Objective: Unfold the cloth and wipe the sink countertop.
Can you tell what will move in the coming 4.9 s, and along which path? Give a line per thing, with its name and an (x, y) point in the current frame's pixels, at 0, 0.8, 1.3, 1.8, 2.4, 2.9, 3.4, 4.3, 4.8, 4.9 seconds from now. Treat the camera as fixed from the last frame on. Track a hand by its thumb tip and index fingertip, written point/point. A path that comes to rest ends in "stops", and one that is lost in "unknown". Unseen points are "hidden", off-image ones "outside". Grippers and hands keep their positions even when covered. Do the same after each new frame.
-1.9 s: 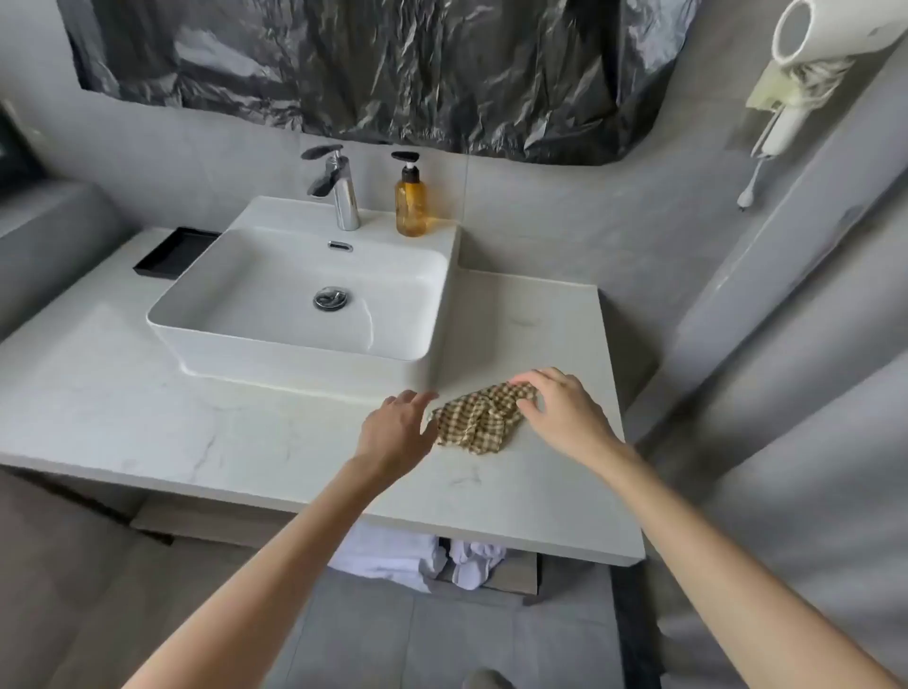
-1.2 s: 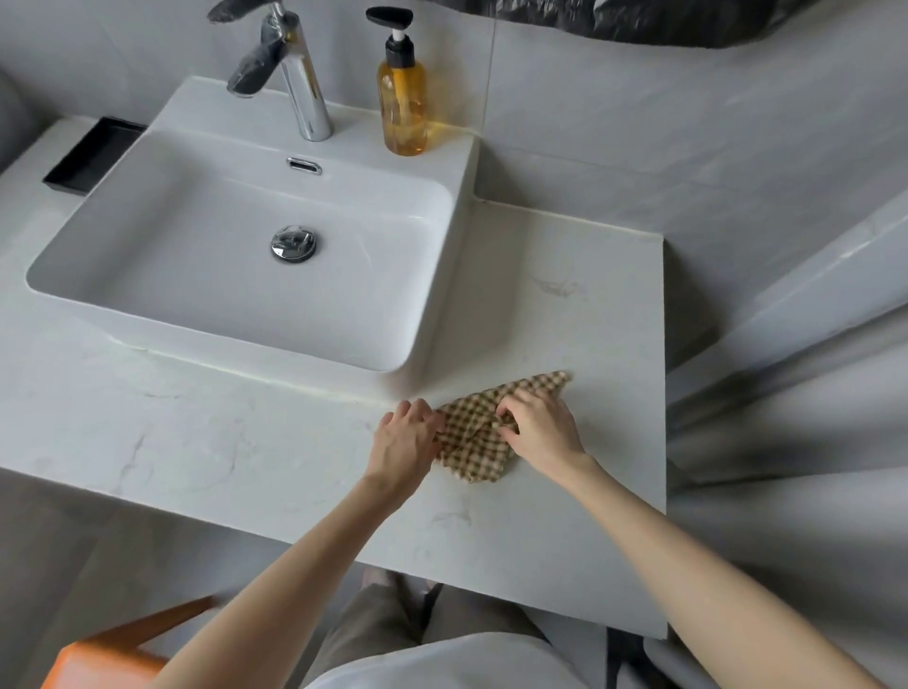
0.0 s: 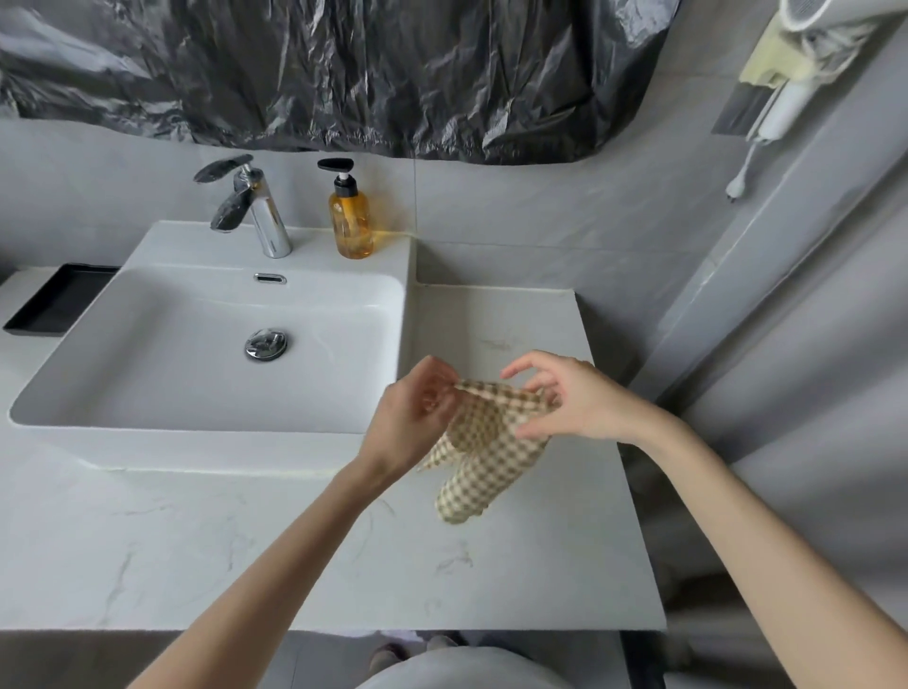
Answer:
brown checkered cloth: (487, 440) (499, 482) (506, 476) (465, 359) (460, 332) (475, 316) (530, 322) (467, 377) (465, 450) (482, 453)
left hand: (455, 392)/(456, 386) (448, 505)/(448, 501) (440, 468)/(450, 441) (431, 429)/(421, 409) (429, 420)/(424, 411) (422, 433)/(425, 417) (428, 441)/(426, 412) (403, 457)/(386, 412) stops
right hand: (513, 432)/(502, 383) (549, 540)/(539, 516) (462, 493)/(457, 450) (437, 361)/(428, 341) (430, 342)/(429, 317) (451, 316)/(450, 298) (499, 316)/(508, 299) (450, 383)/(441, 361) (439, 482)/(431, 457) (465, 476)/(452, 448)

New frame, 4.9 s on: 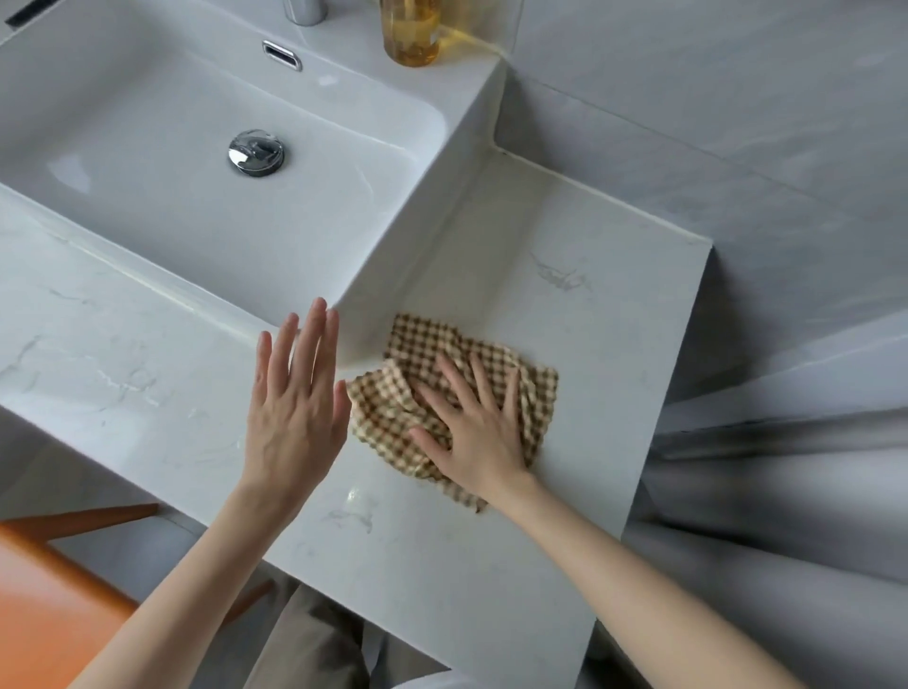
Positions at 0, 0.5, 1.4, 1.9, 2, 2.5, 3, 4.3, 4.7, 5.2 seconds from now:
brown checkered cloth: (457, 406) (562, 313) (563, 448) (444, 566) (414, 554) (236, 418) (329, 491) outside outside outside
left hand: (335, 379)/(322, 311) (333, 378)/(321, 311) (316, 413)/(317, 338) (179, 546)/(131, 484) (160, 548)/(126, 476) (135, 543)/(105, 476) (135, 543)/(116, 480) outside outside outside
right hand: (419, 425)/(425, 382) (528, 311)/(546, 278) (521, 470)/(535, 426) (367, 620)/(386, 525) (340, 607)/(357, 513) (180, 455)/(192, 376) (282, 545)/(284, 456) outside outside outside

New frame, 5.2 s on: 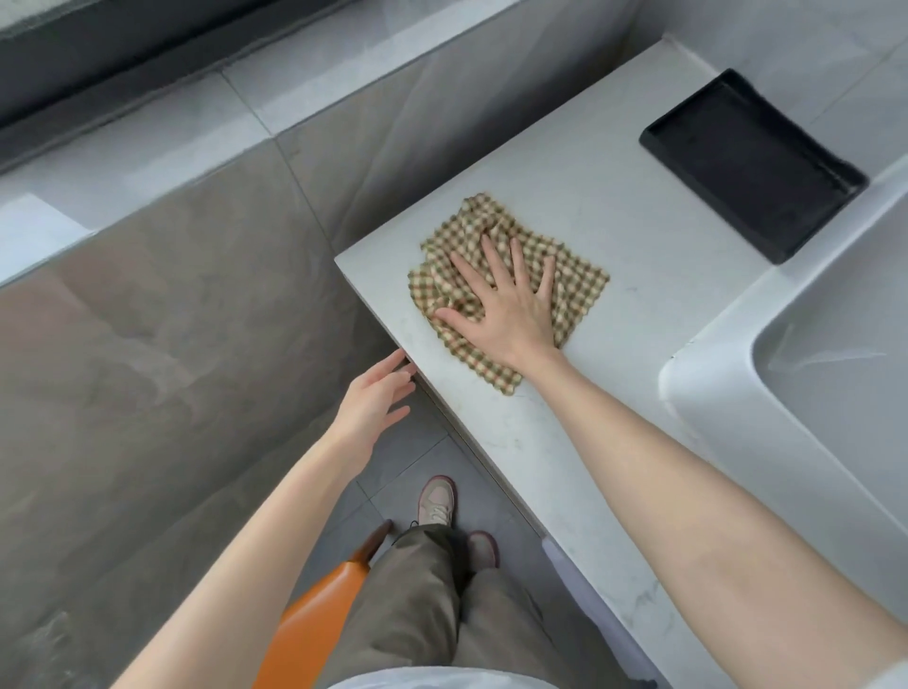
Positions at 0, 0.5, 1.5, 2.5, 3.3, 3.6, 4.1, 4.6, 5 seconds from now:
brown checkered cloth: (502, 290) (642, 496) (473, 333) (542, 358) (423, 288) (538, 407) (612, 470) (625, 305) (609, 267)
left hand: (404, 376)/(405, 348) (429, 414)/(428, 357) (330, 280)/(331, 246) (328, 251)/(347, 234) (339, 247)/(374, 206) (453, 325)/(504, 307) (481, 347)/(513, 330) (476, 240)/(495, 184) (463, 247)/(481, 181)
right hand: (440, 307)/(458, 252) (600, 515)/(619, 443) (396, 331)/(429, 273) (525, 350)/(558, 317) (374, 284)/(388, 251) (504, 396)/(539, 362) (563, 439)/(610, 402) (597, 271)/(653, 253) (551, 229)/(609, 210)

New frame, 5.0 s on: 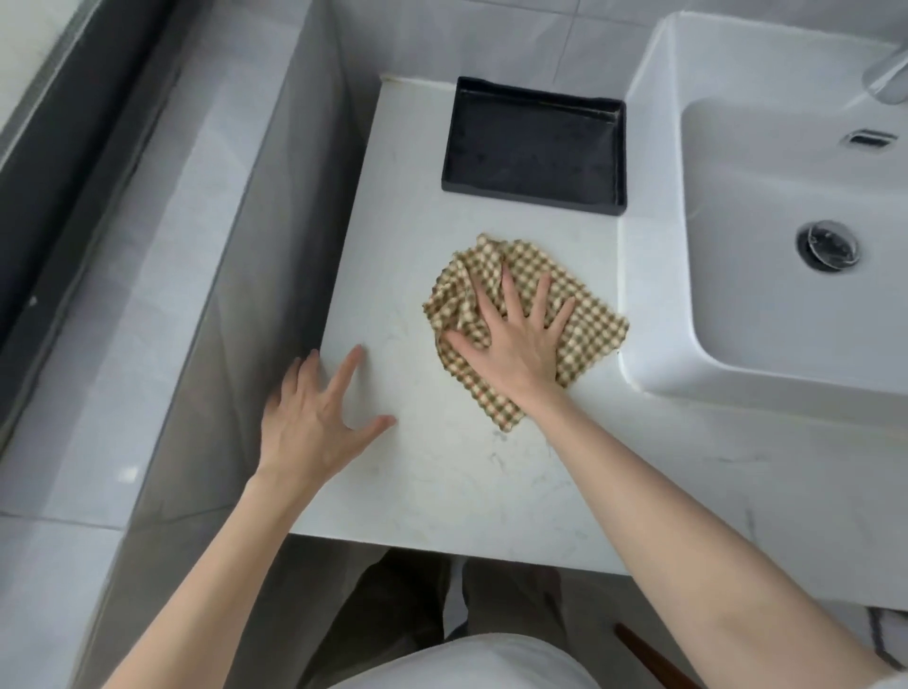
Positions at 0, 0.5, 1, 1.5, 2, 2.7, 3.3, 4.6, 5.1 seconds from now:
brown checkered cloth: (518, 324) (556, 284) (421, 257) (466, 365) (489, 374) (527, 361) (519, 281) (391, 308) (396, 156)
left hand: (393, 415)/(355, 341) (394, 414)/(345, 336) (394, 414)/(319, 330) (392, 410)/(313, 327) (366, 398)/(311, 335) (362, 390)/(318, 336) (328, 378)/(308, 331) (312, 369)/(302, 319) (341, 278)/(328, 250)
right hand: (448, 331)/(476, 274) (516, 272)/(550, 235) (369, 258)/(385, 211) (440, 380)/(421, 339) (454, 377)/(447, 346) (508, 367)/(500, 324) (479, 267)/(501, 237) (358, 325)/(347, 285) (364, 147)/(373, 117)

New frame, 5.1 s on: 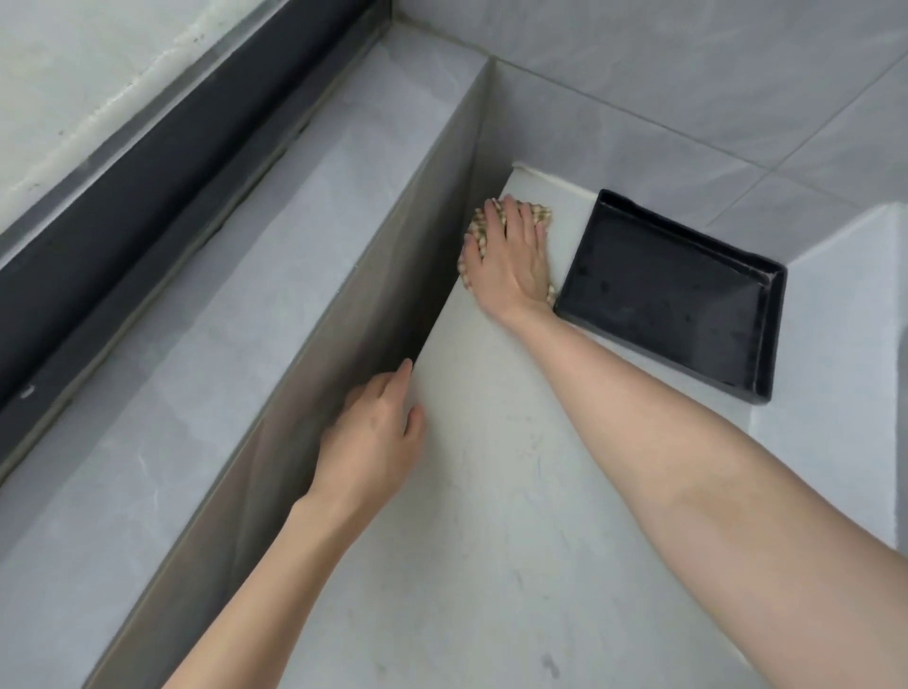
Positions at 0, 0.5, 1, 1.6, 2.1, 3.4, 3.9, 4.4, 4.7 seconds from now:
brown checkered cloth: (506, 253) (532, 236) (507, 392) (632, 534) (520, 632) outside outside outside outside
left hand: (411, 396)/(404, 351) (408, 378)/(416, 379) (377, 466)/(384, 423) (347, 516)/(370, 453) (372, 556)/(384, 479) outside outside outside (872, 685)/outside
right hand: (476, 236)/(494, 204) (505, 211)/(551, 191) (462, 386)/(484, 338) (593, 502)/(628, 462) (473, 637)/(477, 566) outside outside outside outside

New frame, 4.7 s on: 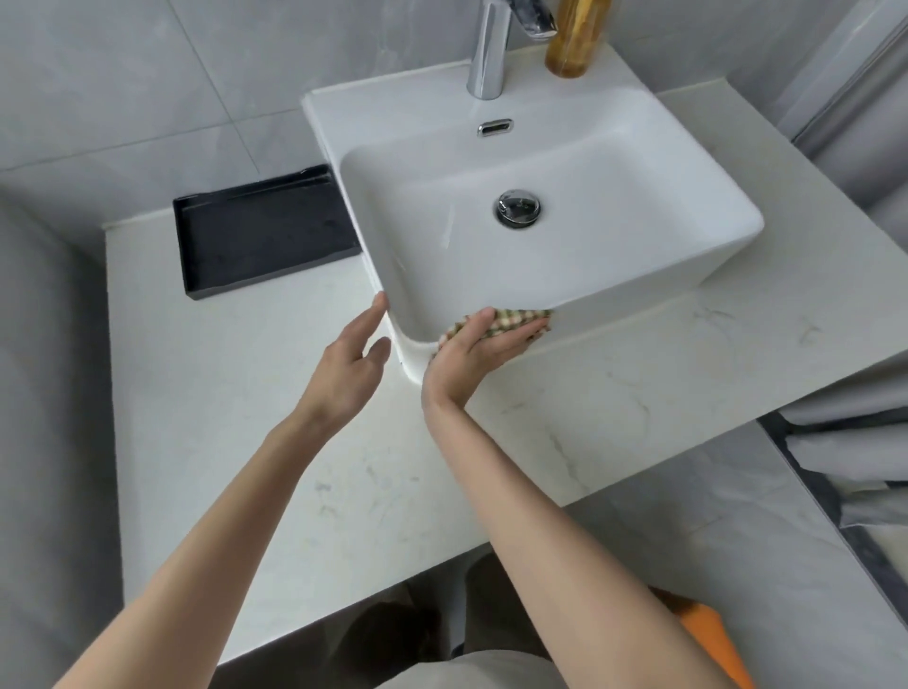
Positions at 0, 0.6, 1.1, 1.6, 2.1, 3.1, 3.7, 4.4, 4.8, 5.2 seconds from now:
brown checkered cloth: (497, 327) (504, 339) (622, 299) (695, 244) (476, 346) (411, 81) (416, 103) (440, 110) (366, 119) (352, 128)
left hand: (381, 340)/(386, 288) (441, 330)/(464, 289) (548, 305)/(568, 269) (564, 262)/(574, 226) (399, 276)/(377, 235) (350, 179)/(333, 153) (341, 192)/(337, 159) (340, 191)/(330, 154) (337, 186)/(330, 155) (328, 183)/(330, 153)
right hand: (490, 310)/(539, 319) (512, 330)/(542, 325) (632, 288)/(654, 285) (686, 240)/(706, 216) (445, 345)/(431, 306) (381, 50)/(386, 3) (377, 104)/(385, 99) (413, 99)/(409, 75) (336, 122)/(322, 89) (337, 134)/(315, 106)

